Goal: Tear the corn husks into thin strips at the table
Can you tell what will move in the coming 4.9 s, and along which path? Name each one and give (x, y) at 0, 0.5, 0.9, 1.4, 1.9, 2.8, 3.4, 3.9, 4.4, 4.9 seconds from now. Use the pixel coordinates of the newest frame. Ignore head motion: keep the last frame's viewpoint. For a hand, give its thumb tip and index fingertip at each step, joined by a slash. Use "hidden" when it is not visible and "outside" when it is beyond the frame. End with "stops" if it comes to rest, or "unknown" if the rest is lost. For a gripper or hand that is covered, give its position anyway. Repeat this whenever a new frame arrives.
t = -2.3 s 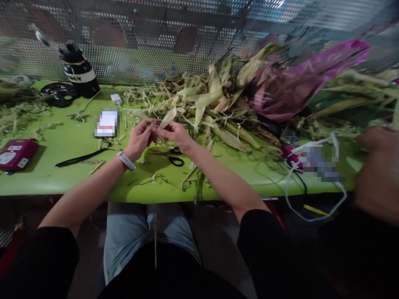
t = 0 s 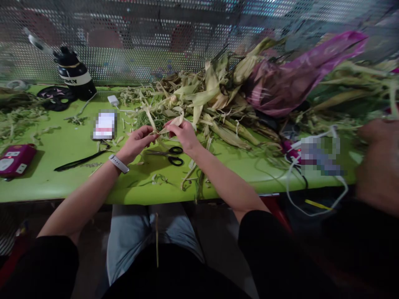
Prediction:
pale corn husk piece with split strips: (160, 132) (165, 132) (165, 139) (159, 137) (161, 135) (152, 130) (157, 132) (160, 138) stops
left hand: (160, 137)/(156, 136) (164, 143)/(164, 140) (169, 147)/(166, 149) (166, 140)/(164, 147) (166, 142)/(163, 148) (156, 133)/(155, 132) (156, 133)/(155, 134) (165, 141)/(164, 145) (166, 142)/(165, 147) (164, 140)/(162, 144)
right hand: (164, 126)/(165, 126) (162, 127)/(160, 129) (161, 121)/(161, 127) (158, 128)/(160, 130) (159, 123)/(161, 129) (152, 143)/(160, 149) (164, 123)/(168, 132) (158, 131)/(157, 134) (154, 130)/(155, 132) (163, 125)/(176, 134)

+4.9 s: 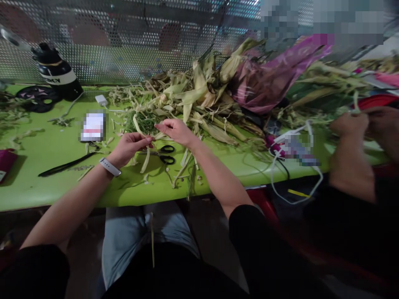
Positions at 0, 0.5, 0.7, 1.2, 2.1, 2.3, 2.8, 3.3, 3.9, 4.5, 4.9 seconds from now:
pale corn husk piece with split strips: (149, 140) (144, 129) (144, 129) (144, 130) (145, 140) (145, 141) (150, 138) (148, 137) (149, 139) (140, 127) (140, 128)
left hand: (154, 140)/(152, 144) (144, 131)/(147, 127) (148, 133)/(150, 133) (147, 134)/(147, 131) (150, 139)/(150, 140) (156, 148)/(153, 152) (156, 143)/(157, 150) (146, 133)/(154, 137) (152, 138)/(152, 143) (139, 128)/(141, 128) (141, 130)/(142, 131)
right hand: (152, 125)/(166, 134) (138, 148)/(147, 152) (139, 147)/(145, 150) (137, 156)/(145, 157) (153, 136)/(159, 139) (147, 138)/(146, 135) (146, 128)/(147, 134) (156, 122)/(160, 133) (154, 127)/(161, 134) (145, 134)/(154, 136) (142, 139)/(149, 143)

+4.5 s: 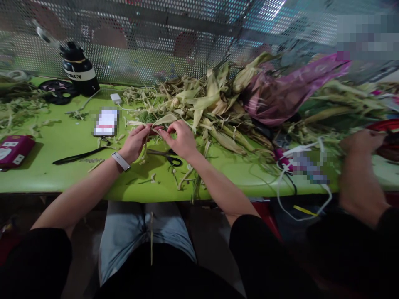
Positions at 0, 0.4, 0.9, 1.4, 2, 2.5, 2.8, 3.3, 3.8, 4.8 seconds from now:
left hand: (152, 126)/(154, 127) (154, 129)/(155, 129) (147, 123)/(150, 126) (150, 127)/(152, 127) (153, 133)/(151, 126) (152, 133)/(153, 123) (156, 137)/(153, 121) (155, 137)/(156, 125) (160, 137)/(157, 130) (160, 138)/(159, 134)
right hand: (158, 133)/(165, 135) (154, 137)/(159, 142) (160, 135)/(158, 132) (151, 144)/(146, 143) (158, 138)/(157, 136) (157, 131)/(159, 130) (158, 129)/(162, 131) (155, 132)/(161, 132) (159, 128)/(161, 132) (161, 129)/(162, 131)

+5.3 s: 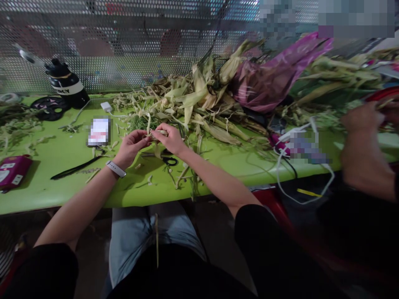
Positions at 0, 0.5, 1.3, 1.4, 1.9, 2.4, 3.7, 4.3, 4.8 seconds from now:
left hand: (152, 140)/(149, 136) (144, 135)/(141, 133) (144, 133)/(141, 131) (143, 131)/(140, 130) (141, 130)/(135, 129) (154, 146)/(155, 140) (145, 134)/(143, 134) (152, 141)/(143, 138) (154, 143)/(145, 137)
right hand: (150, 131)/(155, 136) (156, 130)/(159, 133) (147, 139)/(152, 142) (148, 139)/(152, 143) (144, 148)/(147, 148) (154, 132)/(158, 134) (157, 132)/(156, 124) (149, 139)/(155, 138) (152, 138)/(157, 133)

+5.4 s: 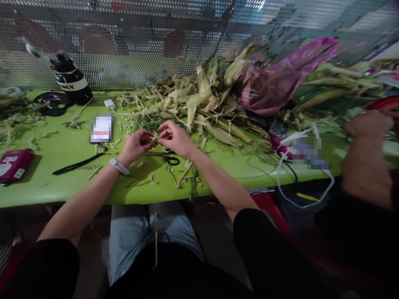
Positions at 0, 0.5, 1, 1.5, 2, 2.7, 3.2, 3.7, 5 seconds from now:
pale corn husk piece with split strips: (155, 137) (154, 137) (153, 138) (152, 135) (155, 141) (165, 155) (164, 152) (157, 134) (151, 134)
left hand: (160, 146)/(153, 138) (159, 145)/(152, 139) (158, 145)/(151, 139) (154, 138)/(148, 134) (159, 147)/(155, 143) (165, 160)/(164, 156) (167, 152)/(167, 139) (160, 139)/(155, 133) (155, 133)/(153, 140)
right hand: (157, 142)/(158, 132) (157, 140)/(157, 133) (155, 139)/(155, 131) (157, 136)/(159, 135) (157, 137)/(154, 133) (152, 128)/(156, 131) (150, 129)/(153, 131) (159, 120)/(164, 132) (153, 131)/(163, 138)

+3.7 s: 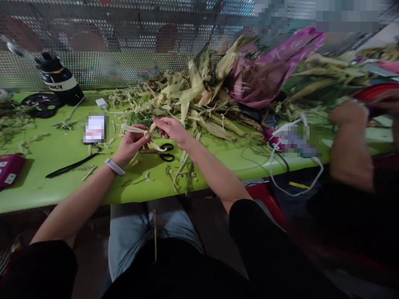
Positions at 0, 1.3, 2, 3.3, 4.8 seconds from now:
pale corn husk piece with split strips: (150, 132) (144, 132) (140, 130) (149, 138) (151, 139)
left hand: (153, 137)/(148, 131) (148, 132)/(146, 139) (143, 130)/(145, 129) (156, 143)/(151, 153) (152, 136)/(158, 144)
right hand: (151, 118)/(157, 130) (146, 130)/(157, 136) (151, 130)/(154, 131) (144, 129)/(143, 137) (151, 121)/(149, 119)

